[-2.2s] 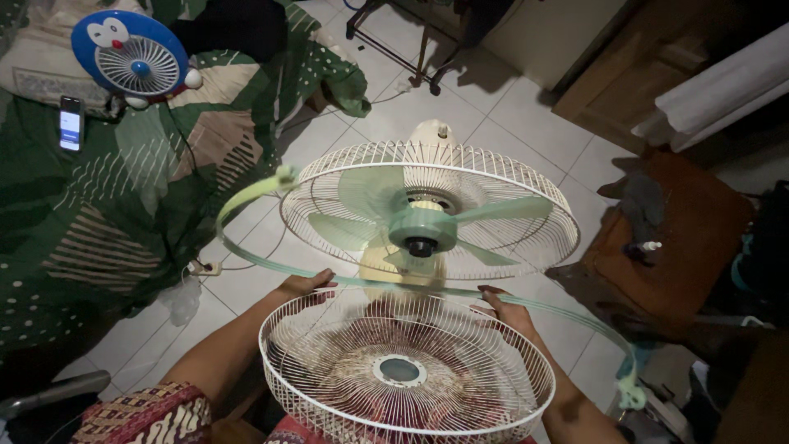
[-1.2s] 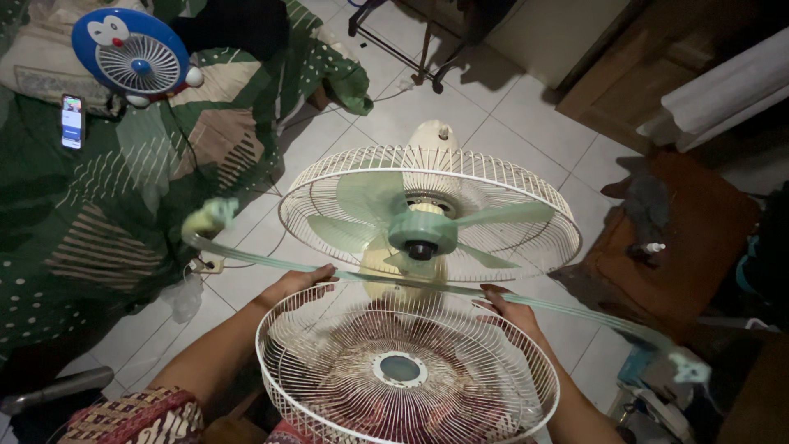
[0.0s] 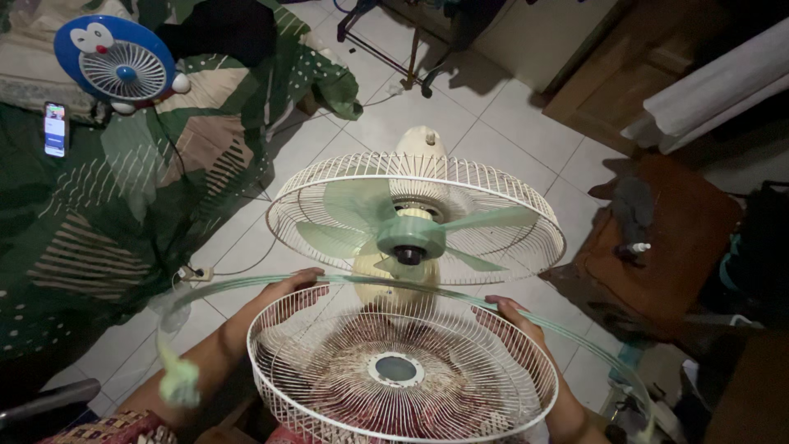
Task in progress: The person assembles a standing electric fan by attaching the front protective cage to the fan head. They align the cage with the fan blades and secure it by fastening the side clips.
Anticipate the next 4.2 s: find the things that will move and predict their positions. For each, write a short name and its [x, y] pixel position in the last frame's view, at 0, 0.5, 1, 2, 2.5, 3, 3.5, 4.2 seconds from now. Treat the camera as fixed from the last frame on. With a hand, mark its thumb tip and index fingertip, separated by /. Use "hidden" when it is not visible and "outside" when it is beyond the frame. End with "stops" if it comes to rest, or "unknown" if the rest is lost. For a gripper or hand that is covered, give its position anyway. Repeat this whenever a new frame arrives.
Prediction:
white wire front fan cage: [399, 365] [401, 365] [400, 366] [399, 367] [400, 368] [405, 359] [407, 351] [410, 340]
left hand: [312, 286]/[327, 274] [317, 289]/[326, 272] [312, 292]/[322, 275] [300, 310]/[305, 287] [288, 300]/[300, 289] [281, 291]/[292, 289] [291, 292]/[304, 285] [303, 279]/[323, 279]
right hand: [500, 300]/[485, 301] [505, 302]/[490, 304] [513, 343]/[499, 308] [520, 326]/[505, 321] [521, 332]/[503, 320] [531, 328]/[512, 317] [536, 315]/[519, 311] [540, 317]/[519, 309]

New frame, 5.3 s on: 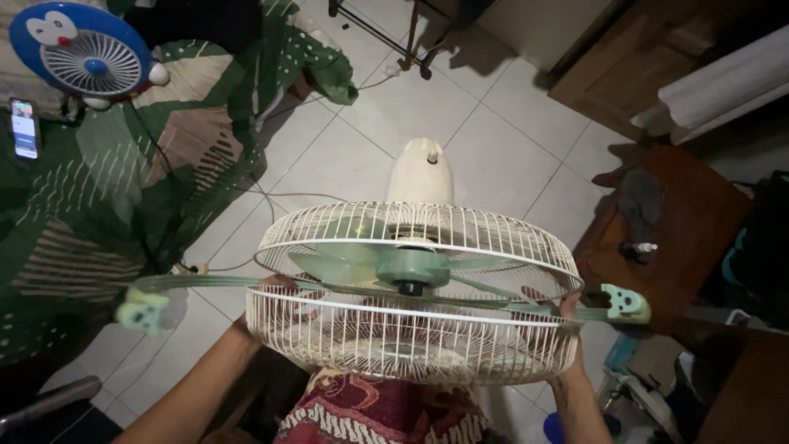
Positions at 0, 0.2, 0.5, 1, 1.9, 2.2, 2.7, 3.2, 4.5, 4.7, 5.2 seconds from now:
white wire front fan cage: [409, 334] [411, 337] [412, 343] [409, 349] [406, 339] [406, 345] [401, 348] [402, 346] [398, 335] [397, 327] [393, 321]
light green cage rim band with clips: [404, 296] [404, 297] [405, 297] [402, 297] [398, 300] [397, 301] [398, 303] [400, 306] [478, 282] [473, 281] [468, 262]
left hand: [296, 278]/[318, 266] [300, 283]/[319, 275] [294, 289]/[314, 281] [295, 290]/[313, 283] [294, 292]/[312, 290] [293, 290]/[311, 290] [293, 288]/[309, 289] [289, 291]/[303, 295] [289, 284]/[308, 287] [274, 285]/[298, 286] [272, 287]/[292, 282]
right hand: [581, 293]/[526, 291] [582, 295]/[536, 286] [577, 301]/[545, 285] [587, 317]/[557, 293] [585, 310]/[559, 296] [590, 308]/[556, 291] [590, 315]/[561, 294] [595, 314]/[560, 299] [591, 302]/[556, 297] [589, 304]/[556, 298] [591, 305]/[553, 280]

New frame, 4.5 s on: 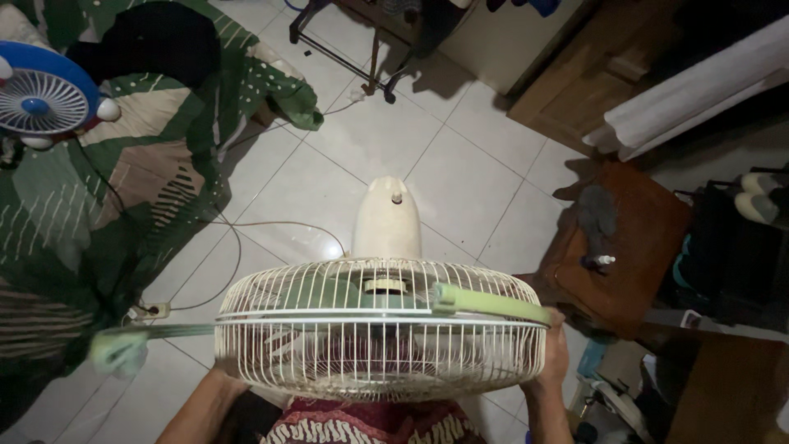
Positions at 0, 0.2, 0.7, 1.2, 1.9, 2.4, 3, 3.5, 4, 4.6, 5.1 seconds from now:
white wire front fan cage: [380, 358] [378, 349] [374, 343] [374, 341] [371, 340] [378, 340] [389, 334] [384, 336] [380, 340] [378, 348] [386, 344]
light green cage rim band with clips: [456, 300] [452, 299] [446, 280] [435, 285] [433, 274] [453, 264] [472, 253] [474, 263] [465, 279] [456, 292] [460, 286]
cream standing fan with green blades: [386, 284] [385, 279] [381, 277] [380, 279] [365, 286] [354, 289] [342, 294] [340, 281] [348, 266] [350, 263] [356, 262]
left hand: [266, 311]/[286, 312] [250, 313]/[276, 312] [249, 315]/[269, 308] [247, 310]/[273, 305] [239, 298]/[282, 297] [248, 297]/[287, 293] [235, 296]/[284, 285] [241, 287]/[271, 281] [240, 290]/[263, 283] [221, 297]/[257, 287] [225, 303]/[259, 286]
right hand: [564, 314]/[532, 310] [562, 315]/[532, 311] [564, 317]/[527, 293] [555, 318]/[530, 287] [505, 312]/[498, 279] [509, 301]/[504, 272] [522, 291]/[516, 264] [519, 296]/[513, 269] [510, 302]/[507, 276] [507, 303]/[498, 278] [511, 299]/[500, 277]

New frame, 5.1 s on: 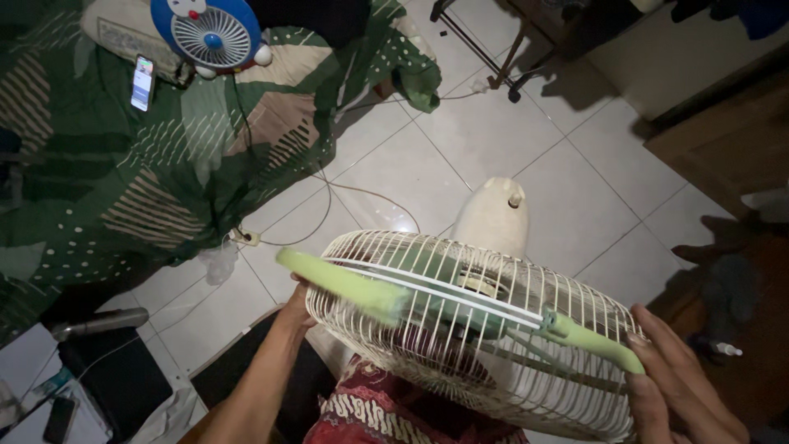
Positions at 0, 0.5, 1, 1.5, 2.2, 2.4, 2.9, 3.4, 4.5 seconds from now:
white wire front fan cage: [466, 360] [464, 354] [457, 347] [458, 352] [479, 371] [477, 375] [478, 378] [486, 384] [474, 392]
light green cage rim band with clips: [562, 328] [476, 277] [480, 283] [477, 284] [501, 302] [499, 308] [519, 315] [536, 318] [533, 329]
cream standing fan with green blades: [481, 276] [478, 264] [478, 267] [486, 268] [500, 279] [499, 282] [512, 273] [530, 261] [493, 357]
left hand: [315, 269]/[345, 262] [298, 270]/[347, 261] [310, 250]/[347, 237] [329, 260]/[359, 231] [420, 296]/[453, 273] [442, 307]/[479, 288] [474, 321]/[518, 297] [505, 327]/[534, 296] [511, 345]/[557, 345]
right hand: [638, 367]/[629, 338] [634, 363]/[634, 328] [626, 360]/[623, 332] [615, 363]/[613, 331] [620, 367]/[619, 334] [616, 370]/[612, 334] [595, 361]/[592, 321] [567, 346]/[568, 310] [553, 354]/[553, 320]

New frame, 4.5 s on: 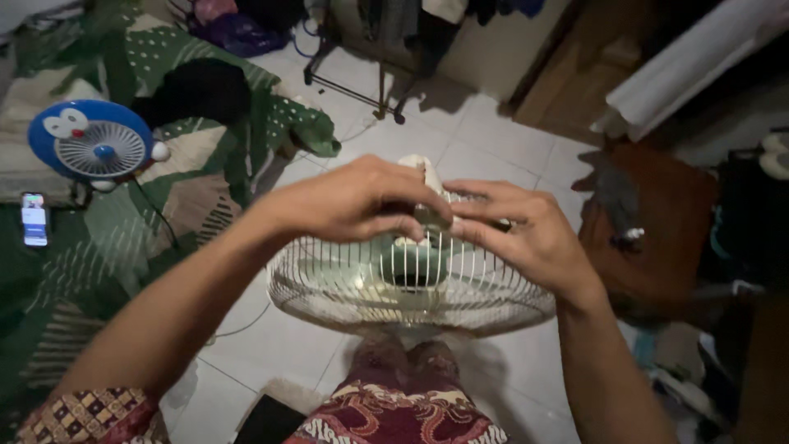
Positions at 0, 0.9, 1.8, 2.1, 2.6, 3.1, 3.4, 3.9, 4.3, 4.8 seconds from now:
white wire front fan cage: [411, 286] [418, 233] [456, 237] [456, 244] [452, 241] [445, 239] [444, 239] [427, 226] [448, 226] [485, 230]
light green cage rim band with clips: [434, 217] [446, 143] [497, 139] [505, 146] [492, 142] [484, 148] [477, 146] [443, 141] [437, 155] [477, 182]
cream standing fan with green blades: [414, 253] [414, 210] [439, 211] [442, 215] [442, 212] [441, 213] [443, 213] [437, 195] [457, 188] [489, 191]
left hand: [420, 233]/[451, 216] [434, 160]/[467, 140] [490, 185]/[521, 159] [488, 190]/[520, 169] [477, 189]/[513, 167] [476, 191]/[513, 173] [465, 185]/[500, 166] [441, 158]/[469, 143] [449, 162]/[479, 148] [474, 196]/[502, 180]
right hand: [458, 232]/[449, 208] [493, 305]/[479, 300] [444, 295]/[434, 273] [451, 293]/[438, 269] [451, 290]/[439, 265] [433, 280]/[435, 266] [431, 281]/[440, 265] [524, 266]/[514, 247] [588, 233]/[582, 220] [579, 213]/[574, 195]

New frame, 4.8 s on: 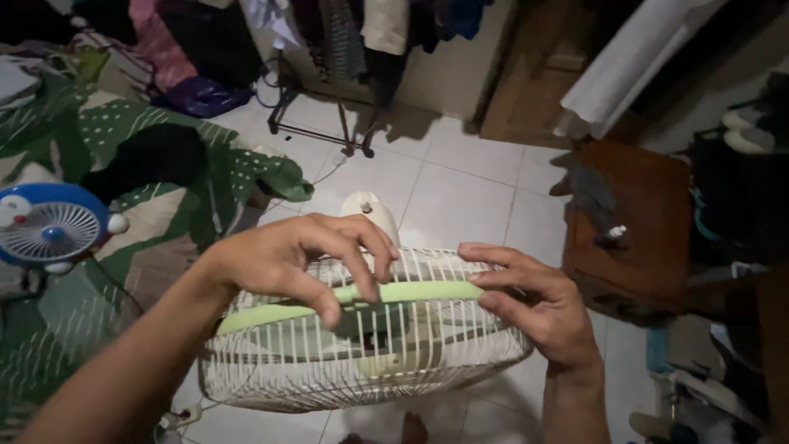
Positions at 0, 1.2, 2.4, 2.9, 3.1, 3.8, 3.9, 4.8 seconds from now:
white wire front fan cage: [366, 350] [342, 370] [350, 365] [362, 361] [363, 357] [368, 333] [358, 329] [387, 327]
light green cage rim band with clips: [353, 295] [370, 302] [383, 302] [390, 306] [392, 298] [402, 270] [384, 273] [401, 281]
cream standing fan with green blades: [367, 302] [347, 266] [357, 318] [370, 324] [370, 323] [369, 301] [360, 298] [362, 291]
left hand: [327, 329]/[366, 299] [368, 322]/[347, 303] [369, 322]/[407, 290] [370, 322]/[411, 306] [379, 313]/[417, 300] [385, 284]/[423, 269] [392, 283]/[430, 269] [394, 293]/[430, 282]
right hand: [484, 301]/[476, 282] [405, 321]/[392, 292] [414, 312]/[411, 297] [424, 310]/[439, 264] [443, 285]/[458, 237] [514, 284]/[523, 255] [467, 295]/[508, 259] [231, 384]/[240, 354]

